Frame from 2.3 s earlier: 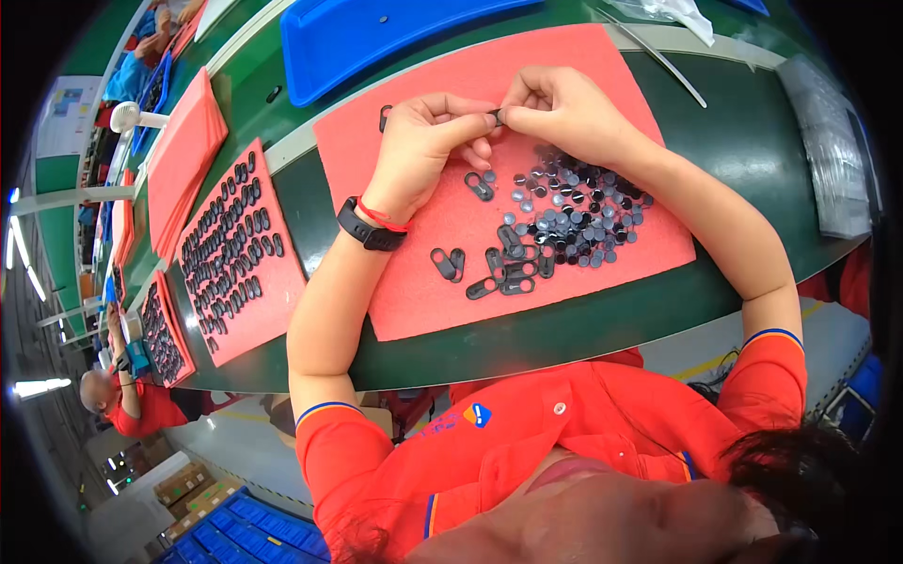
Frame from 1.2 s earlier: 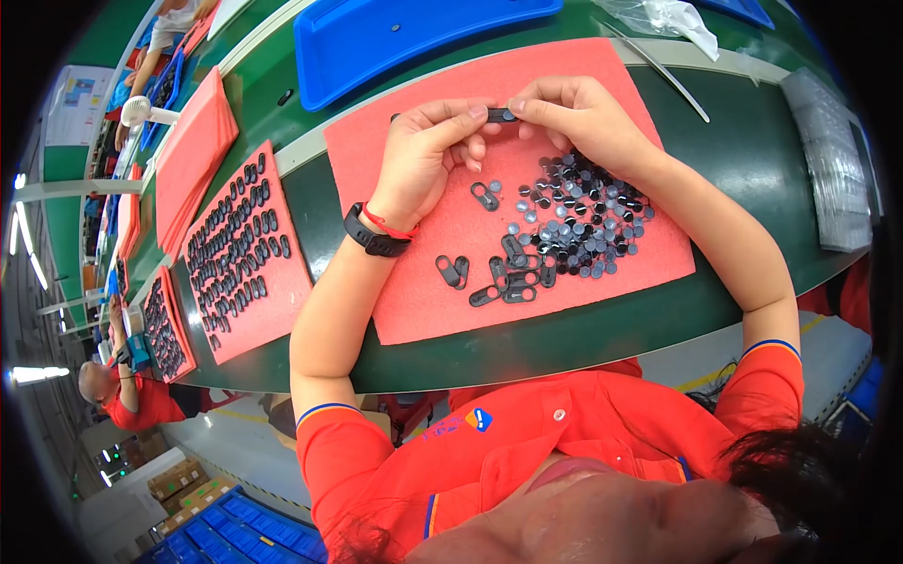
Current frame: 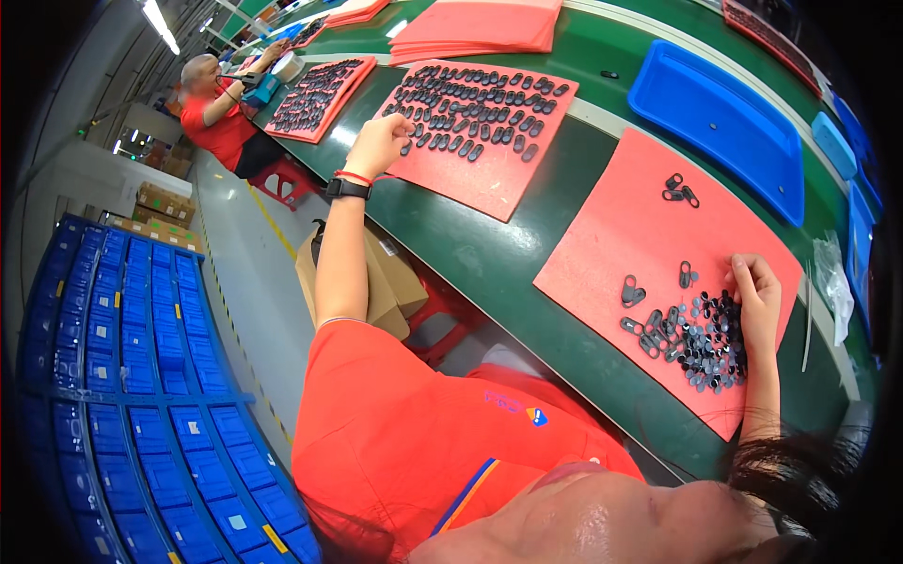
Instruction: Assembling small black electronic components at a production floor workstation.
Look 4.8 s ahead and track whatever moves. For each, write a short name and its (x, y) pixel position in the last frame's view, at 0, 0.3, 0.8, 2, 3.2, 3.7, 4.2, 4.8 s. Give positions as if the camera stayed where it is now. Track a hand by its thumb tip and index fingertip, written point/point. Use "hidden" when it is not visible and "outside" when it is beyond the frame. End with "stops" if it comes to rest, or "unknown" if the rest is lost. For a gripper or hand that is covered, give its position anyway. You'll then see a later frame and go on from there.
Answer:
black oval plastic housing: (610, 73) (610, 73) (611, 73) (732, 252) (725, 249) (723, 246) (565, 139) hidden
left hand: (404, 139)/(410, 129) (461, 112)/(454, 109) (607, 76)/(605, 69) (726, 241)/(730, 246) (722, 248)/(723, 248) (718, 239)/(721, 241) (561, 126)/(566, 117) (524, 134)/(530, 124)
right hand: (739, 258)/(729, 263) (738, 258)/(729, 262) (735, 260)/(726, 265) (739, 257)/(733, 267) (731, 256)/(725, 260) (738, 244)/(726, 255) (756, 247)/(736, 260) (750, 246)/(731, 257)

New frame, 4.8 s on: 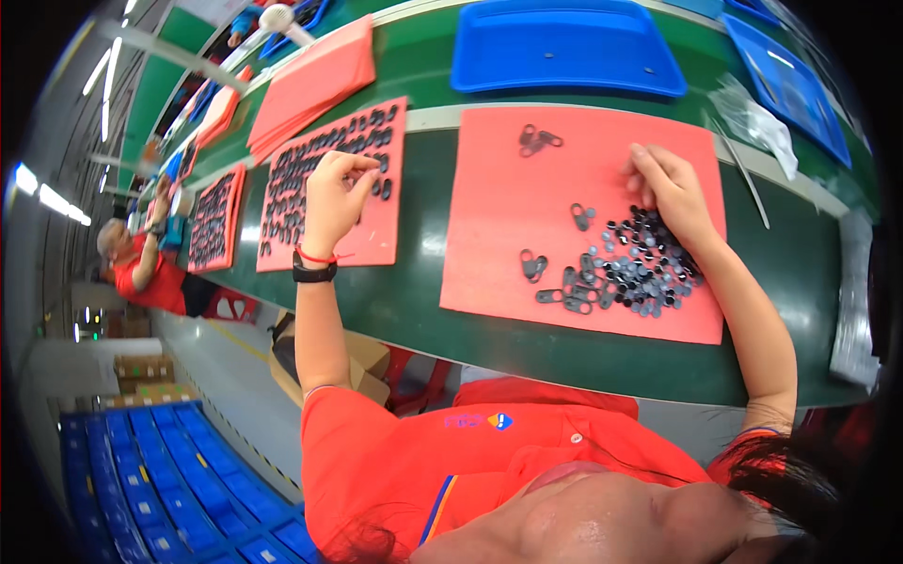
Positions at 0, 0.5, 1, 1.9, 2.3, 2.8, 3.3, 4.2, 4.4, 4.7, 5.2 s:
black oval plastic housing: (550, 138) (556, 139) (620, 168) stops
small round dark disc: (590, 213) (590, 213) (590, 213) (621, 164) hidden hidden hidden hidden hidden hidden hidden
left hand: (376, 174)/(377, 162) (560, 137)/(546, 131) (614, 164)/(616, 162) (608, 160)/(615, 157) (609, 162)/(616, 159) (609, 163)/(614, 160) stops
right hand: (639, 149)/(627, 171) (649, 148)/(639, 169) (612, 219)/(612, 209) (629, 168)/(632, 166) (629, 162)/(633, 164) (628, 163)/(633, 166) (630, 158)/(635, 158) (622, 169)/(624, 172) stops

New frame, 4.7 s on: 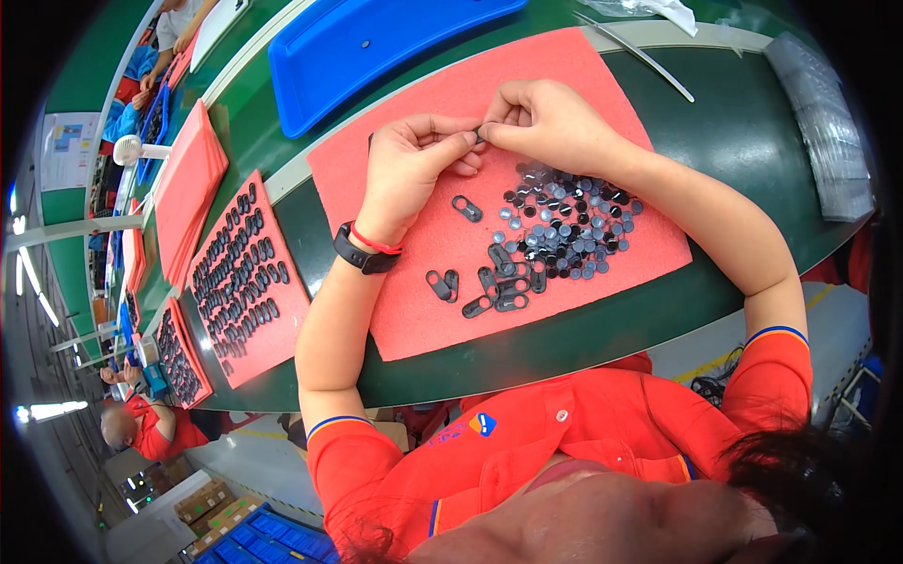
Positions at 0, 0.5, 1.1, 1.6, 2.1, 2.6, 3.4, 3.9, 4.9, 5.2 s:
black oval plastic housing: (480, 134) (480, 134) (481, 135) (481, 133) (481, 133) (481, 130) (485, 127) (439, 137) hidden hidden
left hand: (469, 134)/(476, 122) (472, 133)/(477, 127) (473, 133)/(478, 128) (473, 133)/(478, 128) (473, 133)/(477, 128) (471, 130)/(477, 124) (477, 127)/(481, 121) (414, 137)/(420, 124) (279, 250)/(274, 245) (370, 155)/(362, 149)
right hand: (490, 128)/(499, 127) (492, 129)/(502, 129) (494, 129)/(502, 129) (496, 128)/(506, 128) (497, 131)/(504, 129) (495, 126)/(502, 127) (497, 122)/(503, 123) (496, 110)/(499, 115) (492, 127)/(499, 127) (493, 139)/(498, 134)

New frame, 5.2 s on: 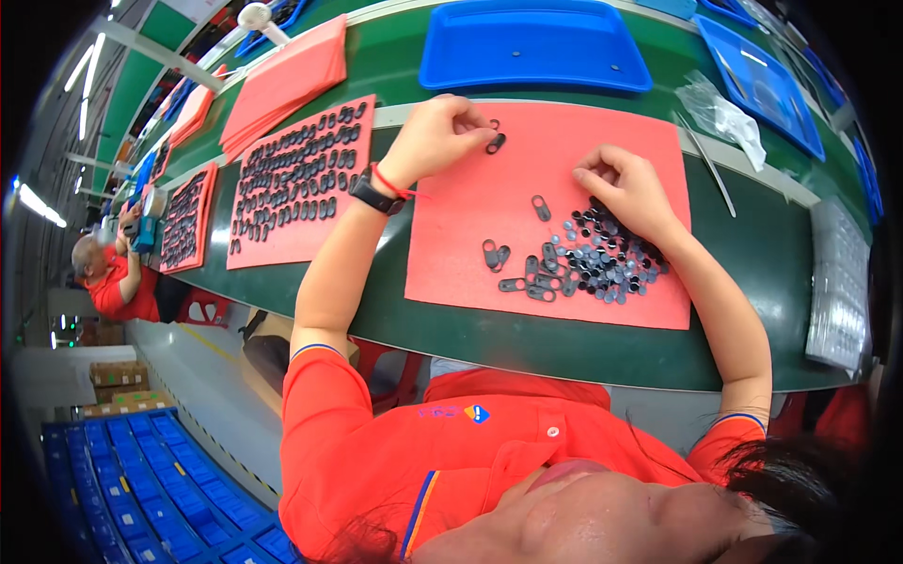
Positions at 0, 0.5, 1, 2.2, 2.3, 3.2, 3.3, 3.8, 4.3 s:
black oval plastic housing: (491, 125) (532, 141) (573, 160) (580, 145) (581, 146) (583, 154) stops
left hand: (487, 135)/(482, 128) (526, 139)/(516, 133) (588, 145)/(587, 144) (573, 134)/(574, 135) (573, 136)/(576, 137) (579, 152)/(583, 149) stops
right hand: (584, 174)/(588, 173) (586, 230)/(582, 215) (587, 224)/(589, 216) (596, 163)/(593, 157) (599, 160)/(595, 150) (600, 154)/(603, 152) stops

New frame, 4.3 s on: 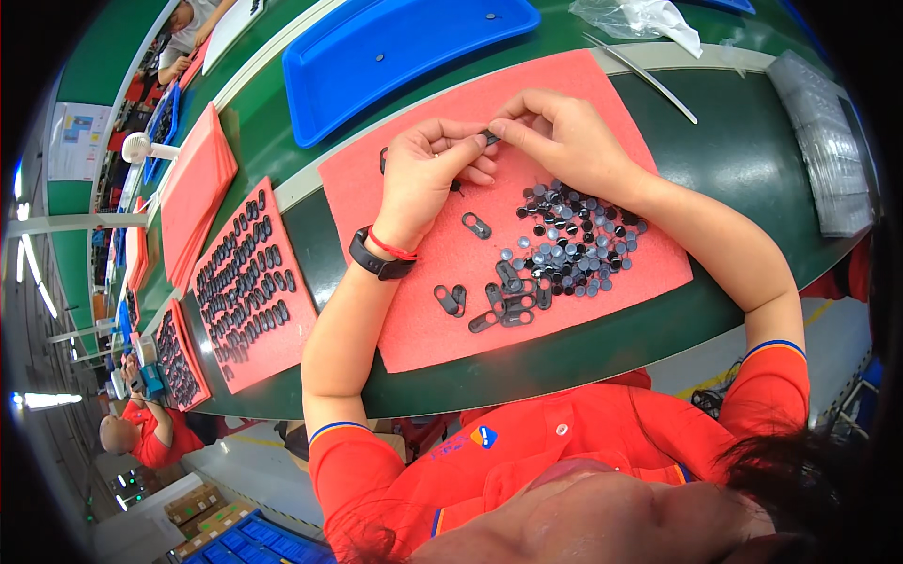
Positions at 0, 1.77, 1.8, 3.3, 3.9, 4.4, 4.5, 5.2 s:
black oval plastic housing: (488, 137) (492, 143) (492, 143) (494, 144) (493, 137) (492, 137) (488, 137) (382, 152)
left hand: (480, 136)/(486, 129) (484, 143)/(491, 138) (485, 143)/(490, 138) (487, 144)/(490, 140) (486, 137)/(490, 134) (486, 138)/(487, 134) (482, 139)/(484, 135) (361, 151)/(364, 135)
right hand: (501, 129)/(505, 120) (507, 136)/(514, 137) (507, 136)/(514, 137) (509, 143)/(517, 142) (502, 131)/(512, 134) (505, 139)/(513, 140) (500, 138)/(511, 136) (488, 130)/(498, 131)

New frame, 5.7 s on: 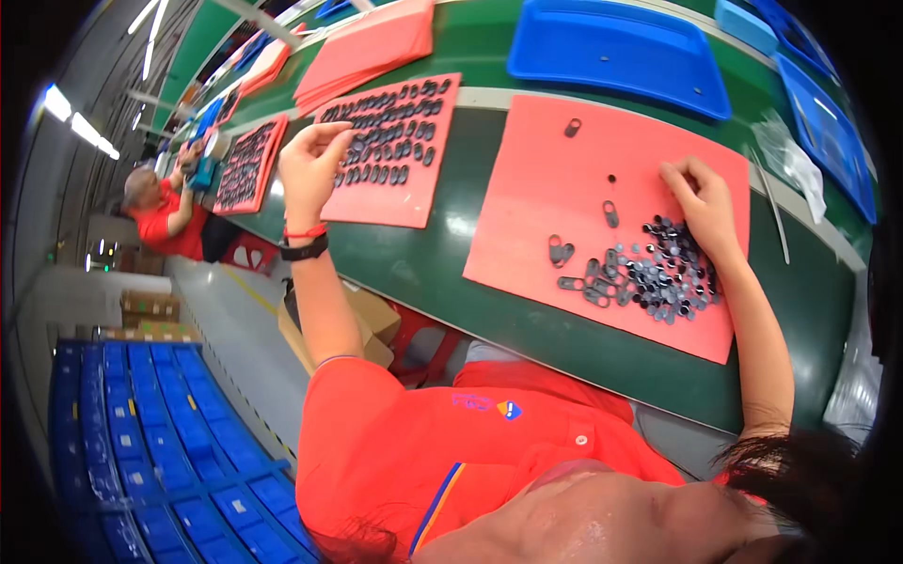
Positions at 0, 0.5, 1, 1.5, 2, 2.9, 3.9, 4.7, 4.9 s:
black oval plastic housing: (611, 213) (611, 213) (611, 213) (611, 213) (611, 213) (602, 170) (634, 162) (646, 170) (646, 171)
small round dark disc: (611, 179) (611, 179) (611, 179) (611, 179) (611, 179) (631, 192) hidden hidden hidden
left hand: (349, 131)/(347, 124) (395, 159)/(392, 153) (438, 140)/(434, 134) (606, 166)/(610, 155) (608, 171)/(615, 166) (623, 195)/(628, 182) (624, 147)/(631, 146) (634, 165)/(638, 162) (635, 165)/(639, 163)
right hand: (667, 167)/(670, 180) (667, 166)/(671, 183) (664, 170)/(668, 178) (624, 223)/(609, 203) (633, 205)/(620, 180) (657, 175)/(663, 174) (659, 179)/(653, 172) (663, 177)/(665, 168) (663, 177)/(666, 171)

